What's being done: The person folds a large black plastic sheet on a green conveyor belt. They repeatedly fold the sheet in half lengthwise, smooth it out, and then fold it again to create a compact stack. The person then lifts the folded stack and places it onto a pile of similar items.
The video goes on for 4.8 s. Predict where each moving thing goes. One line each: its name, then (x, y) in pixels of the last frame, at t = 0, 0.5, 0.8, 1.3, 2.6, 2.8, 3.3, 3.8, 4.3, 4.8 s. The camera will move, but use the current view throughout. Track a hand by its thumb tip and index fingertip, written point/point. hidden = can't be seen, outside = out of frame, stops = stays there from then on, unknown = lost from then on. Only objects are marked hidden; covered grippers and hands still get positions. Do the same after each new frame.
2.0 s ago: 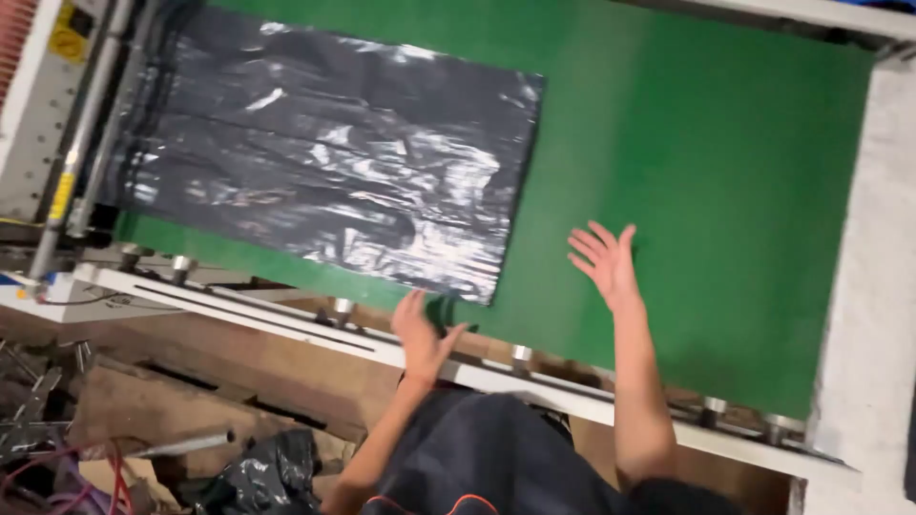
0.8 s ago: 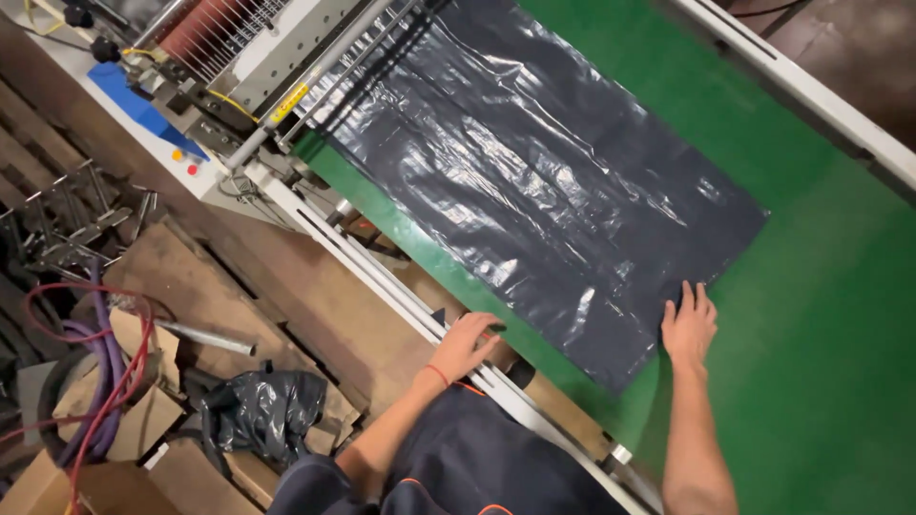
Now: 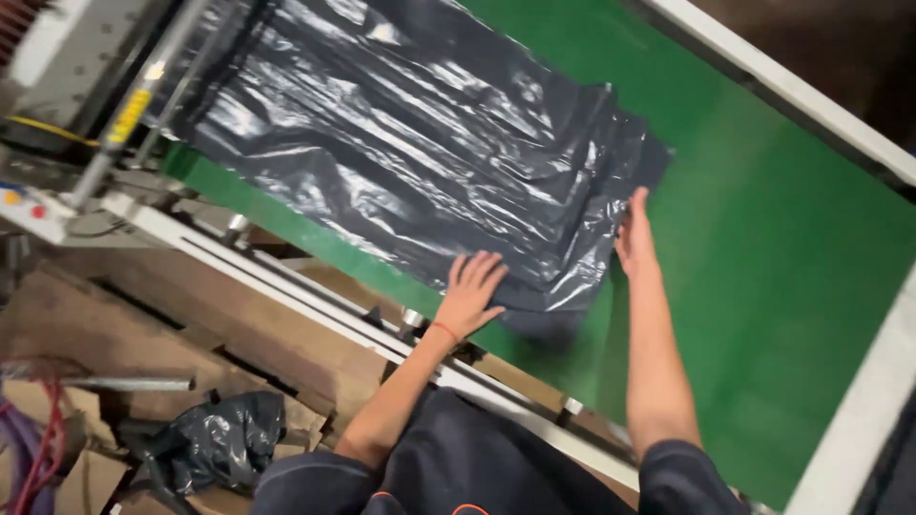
stack of black plastic sheets: (422, 143) (433, 156) (446, 155) (446, 156) (446, 160) (455, 165) (469, 165) (454, 169) (444, 164) (449, 161)
left hand: (502, 312)/(507, 267) (537, 311)/(534, 309) (535, 317)/(535, 309) (540, 308)/(539, 305) (530, 335)/(536, 314) (533, 339)/(533, 325) (514, 353)/(518, 338) (423, 310)/(422, 296) (472, 303)/(450, 264) (529, 328)/(530, 314)
right hand: (644, 187)/(629, 197) (624, 202)/(627, 208) (628, 213)/(629, 219) (573, 314)/(604, 301) (645, 182)/(662, 182) (638, 195)/(653, 195) (631, 199)/(643, 190) (614, 211)/(617, 203) (679, 192)/(627, 190) (646, 165)/(656, 166)

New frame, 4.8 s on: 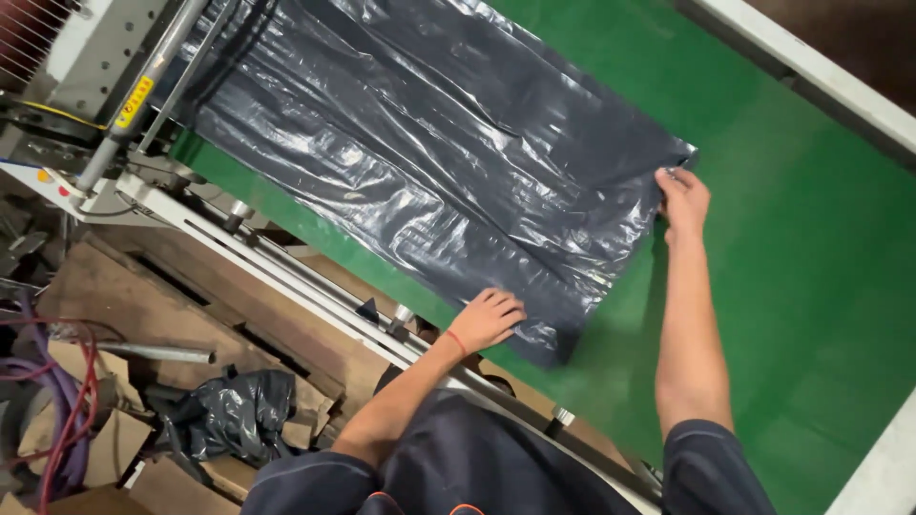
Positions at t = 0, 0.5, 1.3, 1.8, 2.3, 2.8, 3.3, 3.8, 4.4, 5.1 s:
left hand: (519, 332)/(521, 319) (512, 331)/(508, 325) (417, 322)/(420, 316) (476, 300)/(460, 263) (518, 354)/(527, 318) (513, 361)/(516, 341) (423, 307)/(423, 291) (433, 309)/(400, 274) (512, 331)/(524, 314) (510, 337)/(513, 324)
right hand: (657, 167)/(669, 169) (661, 184)/(673, 185) (630, 192)/(633, 186) (659, 155)/(656, 172) (661, 172)/(676, 173) (658, 185)/(675, 182) (629, 220)/(644, 213) (640, 199)/(627, 198) (665, 146)/(668, 148) (651, 168)/(674, 166)

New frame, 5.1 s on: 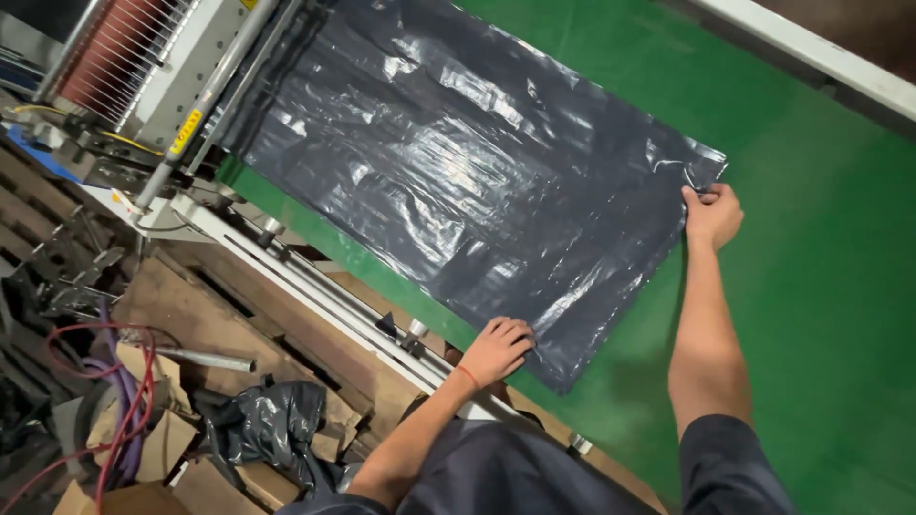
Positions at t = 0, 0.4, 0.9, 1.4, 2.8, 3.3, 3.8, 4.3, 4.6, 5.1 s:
stack of black plastic sheets: (469, 179) (479, 185) (468, 184) (451, 175) (472, 183) (453, 181) (451, 177) (469, 184) (463, 187) (470, 192)
left hand: (526, 359)/(530, 346) (528, 367)/(528, 358) (440, 331)/(387, 301) (543, 336)/(528, 284) (483, 359)/(482, 334) (461, 311)/(396, 279) (541, 349)/(543, 337) (526, 367)/(531, 356) (511, 378)/(517, 365) (487, 372)/(490, 362)
right hand: (682, 189)/(707, 188) (696, 186)/(717, 181) (654, 188)/(651, 187) (686, 159)/(665, 159) (637, 203)/(652, 198) (695, 180)/(667, 176) (697, 169)/(722, 157) (689, 192)/(733, 179) (675, 191)/(706, 175) (670, 204)/(693, 192)

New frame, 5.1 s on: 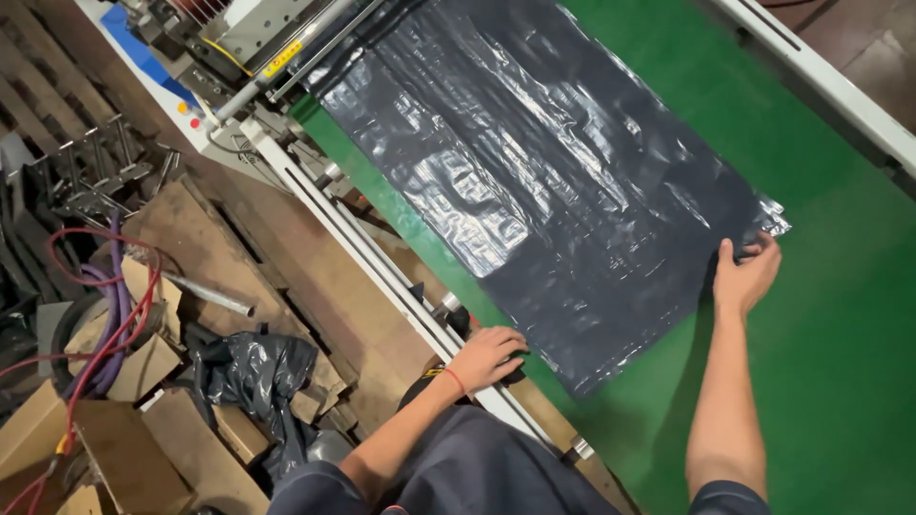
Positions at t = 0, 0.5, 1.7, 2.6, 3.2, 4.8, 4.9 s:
stack of black plastic sheets: (544, 186) (527, 174) (526, 168) (526, 170) (655, 304) outside outside
left hand: (521, 360)/(524, 351) (534, 328)/(501, 279) (491, 344)/(493, 333) (484, 325)/(483, 310) (574, 372)/(569, 372) outside outside
right hand: (730, 242)/(756, 236) (730, 202)/(725, 207) (709, 271)/(739, 269) (699, 301)/(725, 304) outside outside outside

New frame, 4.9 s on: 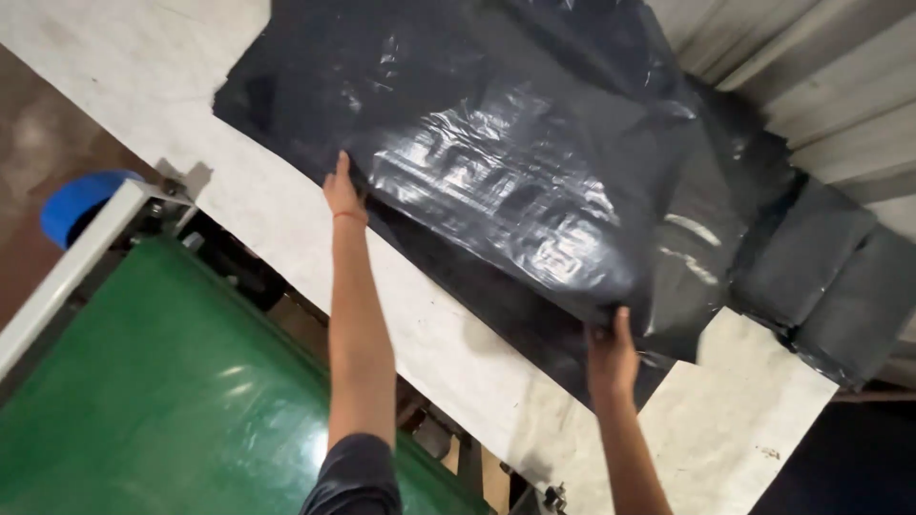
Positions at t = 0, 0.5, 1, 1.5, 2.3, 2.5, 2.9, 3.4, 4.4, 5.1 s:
stack of black plastic sheets: (494, 150) (507, 195) hidden hidden hidden hidden hidden hidden hidden hidden
left hand: (344, 138)/(333, 157) (327, 379)/(334, 360) outside outside outside outside outside outside outside outside
right hand: (631, 315)/(620, 316) (589, 334)/(574, 350) outside outside outside outside outside outside outside outside

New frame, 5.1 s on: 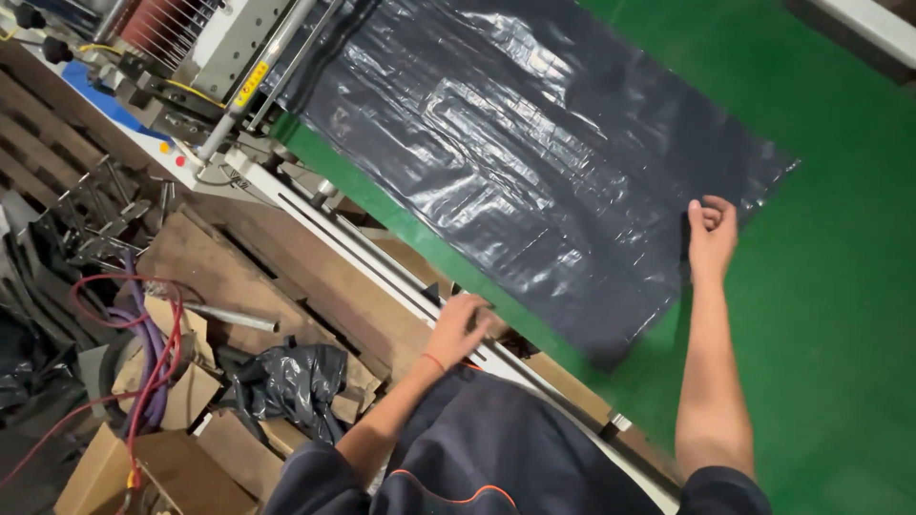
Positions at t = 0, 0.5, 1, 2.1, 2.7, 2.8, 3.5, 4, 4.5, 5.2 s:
stack of black plastic sheets: (537, 164) (542, 167) (526, 155) (533, 163) (535, 171) (535, 171) (510, 156) (530, 164) (532, 162) (514, 155)
left hand: (493, 321)/(491, 305) (473, 295)/(442, 266) (578, 298)/(578, 280) (559, 341)/(562, 330) (474, 291)/(455, 264) (481, 285)/(430, 250) (575, 301)/(570, 296) (548, 323)/(546, 316) (536, 333)/(536, 321) (491, 260)/(410, 229)
right hand: (694, 204)/(707, 200) (691, 197)/(689, 194) (809, 176)/(770, 165) (751, 185)/(789, 189) (696, 181)/(694, 178) (714, 176)/(690, 172) (733, 162)/(770, 172) (738, 186)/(779, 175) (717, 187)/(749, 172) (775, 158)/(710, 156)

